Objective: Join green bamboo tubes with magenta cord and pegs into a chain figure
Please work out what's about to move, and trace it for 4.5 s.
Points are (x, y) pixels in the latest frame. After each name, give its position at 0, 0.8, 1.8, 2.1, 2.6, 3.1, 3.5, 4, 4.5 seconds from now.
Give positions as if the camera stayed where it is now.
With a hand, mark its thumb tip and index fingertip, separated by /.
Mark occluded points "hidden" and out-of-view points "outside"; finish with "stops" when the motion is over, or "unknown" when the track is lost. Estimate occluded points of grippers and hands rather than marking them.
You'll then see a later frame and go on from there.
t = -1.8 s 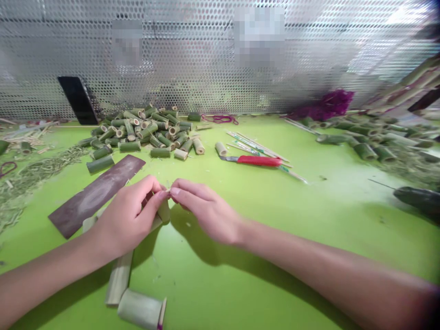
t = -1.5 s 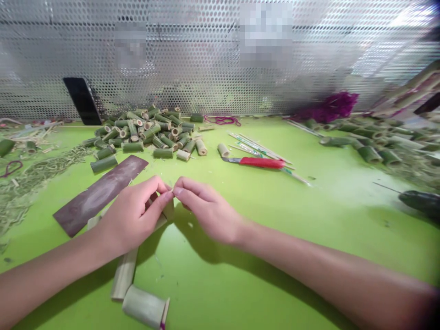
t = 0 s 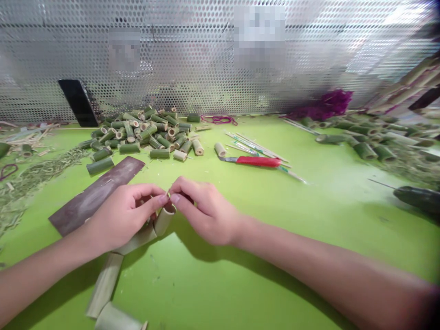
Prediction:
bamboo tube chain figure with magenta cord and pegs: (132, 245) (127, 241) (113, 243) (118, 243) (116, 243) (119, 241) (120, 242) (121, 241) (118, 241)
left hand: (172, 199)/(168, 207) (158, 195)/(144, 214) (151, 201)/(153, 212) (150, 199)/(152, 210) (146, 200)/(150, 211) (146, 199)/(151, 207) (145, 201)/(151, 204) stops
right hand: (172, 194)/(172, 205) (162, 217)/(161, 220) (150, 213)/(150, 220) (142, 230)/(147, 236) (151, 192)/(156, 194) (150, 197)/(143, 198) (153, 202)/(146, 197) (153, 199)/(145, 198) (151, 200)/(146, 202)

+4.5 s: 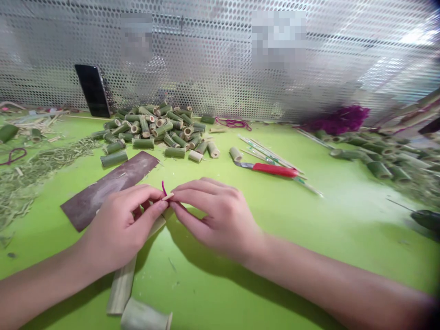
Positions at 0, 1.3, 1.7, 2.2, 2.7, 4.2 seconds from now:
bamboo tube chain figure with magenta cord and pegs: (137, 243) (139, 244) (140, 243) (141, 242) (141, 242) (140, 252)

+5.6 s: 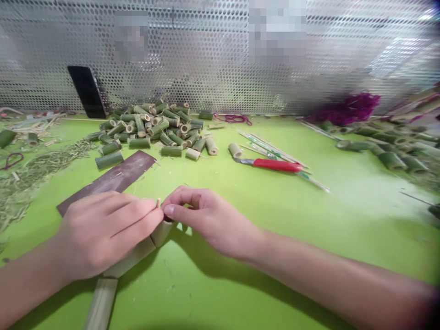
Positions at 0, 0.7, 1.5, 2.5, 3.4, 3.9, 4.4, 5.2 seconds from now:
left hand: (147, 223)/(162, 218) (156, 205)/(155, 219) (160, 207)/(160, 206) (162, 210)/(166, 199) (159, 209)/(172, 209) (160, 213)/(163, 218) (159, 208)/(159, 218) (155, 209)/(156, 216)
right hand: (161, 208)/(160, 216) (161, 209)/(159, 221) (164, 208)/(162, 213) (168, 204)/(170, 210) (170, 192)/(177, 203) (173, 192)/(177, 205) (179, 188)/(183, 201) (172, 194)/(178, 206)

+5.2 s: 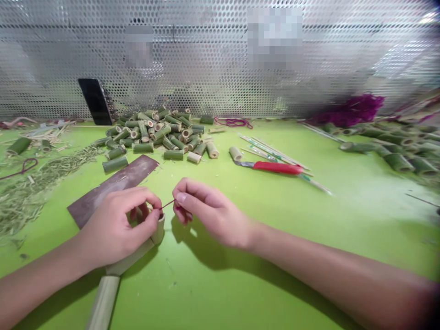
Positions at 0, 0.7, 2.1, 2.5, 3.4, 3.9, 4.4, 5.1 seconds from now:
bamboo tube chain figure with magenta cord and pegs: (126, 262) (126, 263) (122, 253) (126, 247) (126, 243) (125, 240) (130, 238) (128, 248)
left hand: (157, 210)/(158, 217) (153, 211)/(149, 220) (158, 225)/(163, 219) (157, 223)/(161, 213) (162, 221)/(165, 205) (161, 214)/(164, 199) (169, 214)/(170, 202) (176, 234)/(174, 214)
right hand: (173, 195)/(179, 207) (175, 194)/(181, 209) (187, 210)/(186, 217) (196, 209)/(199, 217) (178, 205)/(175, 203) (175, 208)/(182, 221) (183, 208)/(186, 212) (186, 209)/(193, 222)

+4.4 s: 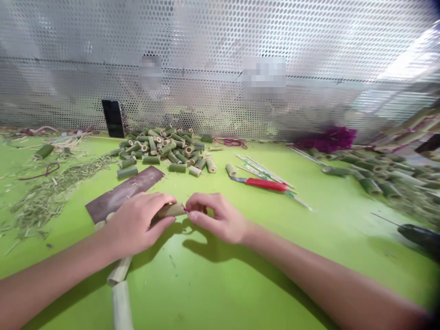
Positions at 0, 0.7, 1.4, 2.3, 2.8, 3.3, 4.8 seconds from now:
bamboo tube chain figure with magenta cord and pegs: (141, 235) (139, 243) (137, 245) (136, 245) (136, 242) (148, 236) (141, 251)
left hand: (174, 217)/(175, 207) (180, 234)/(178, 218) (191, 239)/(187, 216) (195, 242)/(184, 220) (186, 223)/(180, 217) (191, 212)/(185, 204) (209, 232)/(209, 236)
right hand: (187, 212)/(188, 217) (189, 213)/(194, 225) (188, 213)/(194, 225) (186, 221)/(193, 237) (192, 207)/(195, 227) (195, 187)/(200, 207) (257, 178)/(252, 179)

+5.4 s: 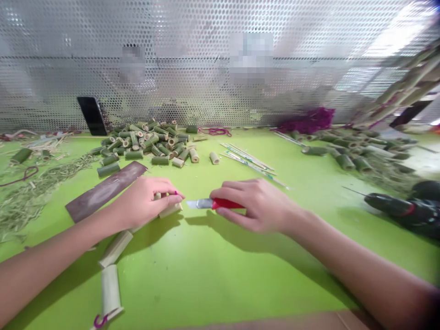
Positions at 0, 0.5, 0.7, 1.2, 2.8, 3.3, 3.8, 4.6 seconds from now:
bamboo tube chain figure with magenta cord and pegs: (132, 229) (133, 230) (133, 230) (131, 233) (131, 233) (132, 231) (134, 231) (141, 229)
red-handled knife: (219, 204) (207, 202) (206, 201) (205, 201) hidden (234, 183) stops
left hand: (185, 195)/(182, 201) (185, 196)/(183, 205) (187, 199)/(181, 210) (185, 200)/(176, 214) (52, 199)/(59, 183) (117, 221)/(128, 212) (144, 206)/(152, 210) (103, 236)/(113, 207)
right hand: (217, 205)/(210, 202) (204, 207)/(200, 203) (203, 205)/(200, 200) (203, 204)/(203, 203) (198, 195)/(196, 188) (177, 222)/(173, 211) (160, 222)/(168, 220) outside/(113, 309)

